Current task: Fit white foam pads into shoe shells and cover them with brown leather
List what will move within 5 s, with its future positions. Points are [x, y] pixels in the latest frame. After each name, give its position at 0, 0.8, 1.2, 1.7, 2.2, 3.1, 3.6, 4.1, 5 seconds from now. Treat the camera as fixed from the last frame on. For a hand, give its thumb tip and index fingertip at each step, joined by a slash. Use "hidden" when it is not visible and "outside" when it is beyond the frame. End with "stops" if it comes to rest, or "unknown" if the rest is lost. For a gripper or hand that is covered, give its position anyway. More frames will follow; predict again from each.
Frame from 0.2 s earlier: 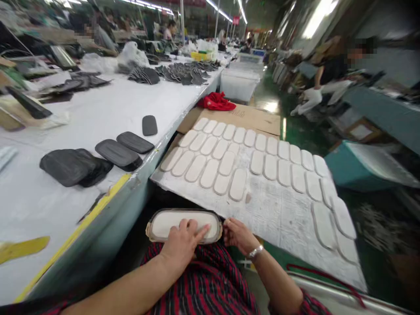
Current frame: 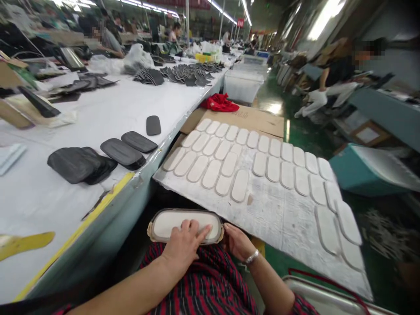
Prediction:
white oval foam pad: [185, 224] [181, 224] [189, 228] [184, 226] [192, 234] [186, 233] [186, 226] [185, 228] [177, 227]
brown shoe shell: [185, 238] [181, 239] [187, 244] [183, 243] [190, 249] [184, 247] [189, 245] [192, 246] [177, 246]
left hand: [198, 260]/[211, 226] [200, 270]/[210, 227] [139, 219]/[141, 222] [162, 220]/[160, 208] [201, 225]/[208, 219] [162, 228]/[171, 215] [186, 264]/[192, 233] [195, 249]/[196, 246] [163, 243]/[156, 213]

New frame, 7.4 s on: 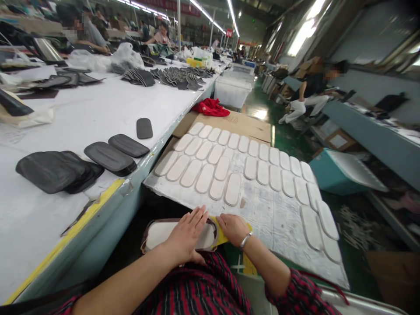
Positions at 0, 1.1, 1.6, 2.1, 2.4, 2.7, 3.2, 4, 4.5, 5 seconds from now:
white oval foam pad: [177, 234] [175, 236] [177, 237] [183, 237] [183, 239] [185, 244] [182, 241] [185, 235] [193, 225] [187, 232]
brown shoe shell: [180, 248] [178, 251] [180, 251] [182, 254] [181, 255] [183, 260] [180, 259] [184, 252] [193, 241] [186, 250]
yellow plastic scraper: [223, 231] [223, 245] [219, 235] [186, 214] [165, 215] [167, 220] [194, 225] [178, 291] [181, 276] [145, 285]
left hand: [204, 263]/[207, 214] [215, 269]/[214, 215] [203, 255]/[206, 209] [134, 227]/[158, 219] [130, 225]/[157, 219] [146, 231]/[157, 228] [137, 225]/[158, 220] [155, 261]/[162, 233] [159, 232]/[157, 235] [155, 244]/[153, 244]
right hand: [218, 216]/[222, 224] [219, 230]/[220, 236] [219, 224]/[222, 228] [171, 208]/[182, 211] [143, 219]/[158, 216] [146, 225]/[159, 220] [189, 223]/[192, 225] [166, 273]/[171, 275] [174, 258]/[177, 266] [147, 268]/[141, 277]

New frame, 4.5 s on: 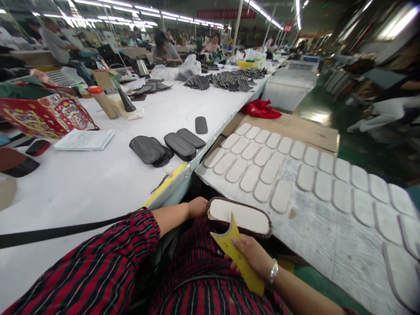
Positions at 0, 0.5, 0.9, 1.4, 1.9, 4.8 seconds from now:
white oval foam pad: [239, 216] [235, 221] [233, 224] [240, 230] [237, 225] [218, 216]
brown shoe shell: [238, 231] [233, 234] [232, 238] [237, 244] [231, 238] [205, 220]
yellow plastic scraper: [237, 253] [207, 241] [203, 244] [204, 247] [260, 263] [115, 200]
left hand: [208, 213]/[206, 215] [207, 221]/[205, 220] [200, 197]/[213, 196] [218, 201]/[219, 208] [203, 207]/[211, 200] [140, 174]/[139, 161]
right hand: [230, 235]/[230, 244] [207, 236]/[200, 241] [204, 234]/[198, 236] [209, 234]/[205, 238] [252, 255]/[251, 263] [226, 209]/[222, 190]

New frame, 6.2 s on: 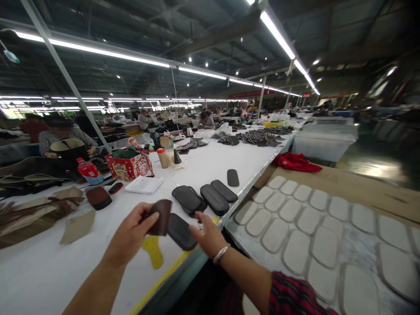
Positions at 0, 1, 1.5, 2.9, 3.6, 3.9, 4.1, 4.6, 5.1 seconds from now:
brown shoe shell: [238, 305] [238, 305] [238, 305] hidden hidden hidden hidden hidden outside
brown oval leather piece: [159, 218] outside outside outside outside outside outside outside outside
left hand: [158, 213]/[154, 212] [247, 292]/[242, 303] [246, 290]/[240, 301] [245, 292]/[235, 304] [244, 292]/[234, 300] outside/[272, 301] outside outside outside/[243, 284]
right hand: [196, 229]/[199, 215] outside unknown

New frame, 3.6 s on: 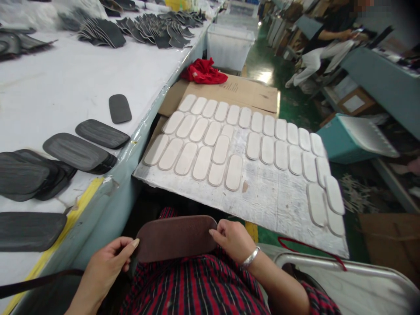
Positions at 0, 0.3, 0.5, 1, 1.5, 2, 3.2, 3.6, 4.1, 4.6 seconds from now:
brown shoe shell: hidden hidden hidden hidden [163, 268] [164, 264] [168, 259] [176, 258] [180, 263] [179, 265]
left hand: [139, 239]/[135, 247] [158, 253]/[157, 236] [194, 264]/[206, 255] [189, 274]/[200, 261] [144, 256]/[141, 230] [145, 258]/[142, 231] [140, 250]/[145, 230] [144, 243]/[146, 228] [163, 252]/[162, 228] [145, 250]/[137, 228]
right hand: [212, 230]/[222, 238] [233, 223]/[237, 235] [229, 235]/[230, 240] [208, 259]/[204, 236] [158, 274]/[148, 240] [150, 271]/[139, 238] [146, 263]/[136, 239] [185, 270]/[180, 230] [224, 233]/[222, 217] [218, 229]/[211, 220]

